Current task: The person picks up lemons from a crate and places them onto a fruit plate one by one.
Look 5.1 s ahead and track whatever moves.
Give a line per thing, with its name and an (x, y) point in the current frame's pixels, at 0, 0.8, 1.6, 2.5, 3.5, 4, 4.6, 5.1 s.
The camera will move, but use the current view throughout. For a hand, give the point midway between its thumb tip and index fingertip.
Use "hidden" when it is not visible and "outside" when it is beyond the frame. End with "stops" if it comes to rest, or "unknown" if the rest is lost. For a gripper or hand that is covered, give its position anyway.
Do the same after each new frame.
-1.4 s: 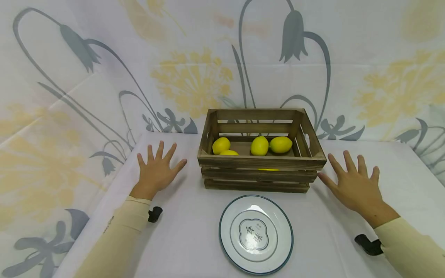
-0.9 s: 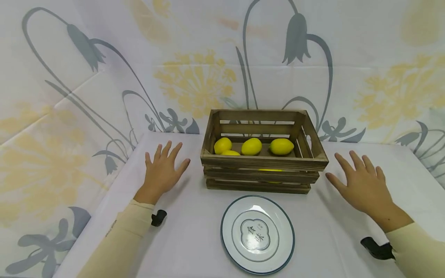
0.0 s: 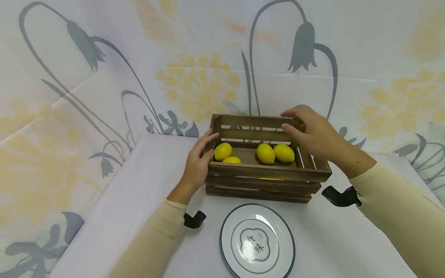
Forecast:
yellow lemon: (272, 179) (272, 179) (272, 179) (272, 179) (272, 179) (272, 179) (266, 177) (269, 165)
right hand: (283, 122) (274, 133) (267, 149) (268, 166) (265, 168) (266, 171) (265, 171) (264, 168)

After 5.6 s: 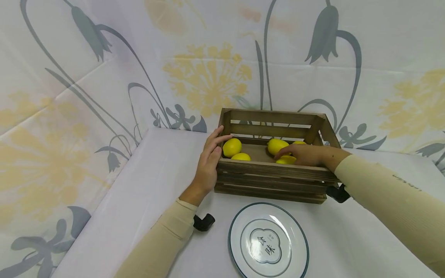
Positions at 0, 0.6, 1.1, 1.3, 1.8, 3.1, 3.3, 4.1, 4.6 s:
yellow lemon: (286, 161) (291, 160) (288, 156) (287, 155) (287, 153) (284, 138) (287, 131) (289, 132) (284, 148)
right hand: (281, 164) (288, 159) (284, 155) (284, 153) (282, 149) (282, 136) (285, 131) (292, 136) (289, 151)

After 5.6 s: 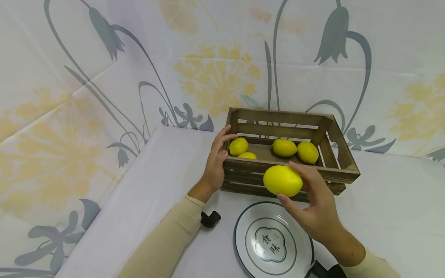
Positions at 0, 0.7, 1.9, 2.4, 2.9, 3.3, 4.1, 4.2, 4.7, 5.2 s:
yellow lemon: (282, 181) (275, 199) (273, 217) (275, 217) (275, 217) (276, 216) (276, 214) (277, 214) (279, 218) (295, 224)
right hand: (285, 182) (273, 200) (270, 215) (271, 214) (271, 214) (272, 214) (274, 210) (274, 209) (276, 205) (281, 198)

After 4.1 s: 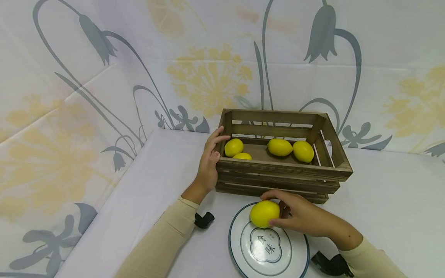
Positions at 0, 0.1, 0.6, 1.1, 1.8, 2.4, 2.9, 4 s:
yellow lemon: (265, 214) (266, 214) (267, 217) (280, 223) stops
right hand: (267, 209) (267, 209) (269, 205) (273, 197) (286, 197) (304, 181) (301, 141) (279, 94)

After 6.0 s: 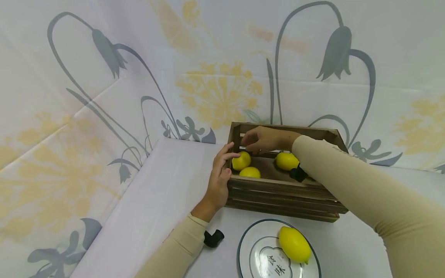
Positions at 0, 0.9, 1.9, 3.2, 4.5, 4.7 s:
yellow lemon: (241, 161) (240, 161) (240, 168) (247, 149) (271, 143) (275, 145)

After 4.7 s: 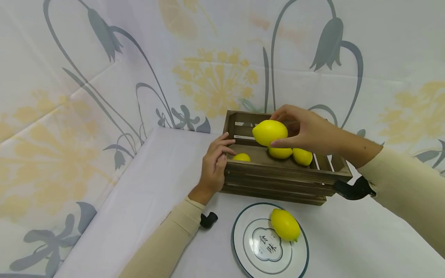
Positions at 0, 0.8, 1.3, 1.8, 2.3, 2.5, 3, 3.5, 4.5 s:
yellow lemon: (270, 133) (279, 164) (279, 180) (274, 197) (271, 203) (269, 204) (269, 206) (265, 211) (262, 218)
right hand: (272, 134) (281, 164) (282, 180) (277, 197) (273, 203) (272, 203) (271, 206) (265, 211) (262, 217)

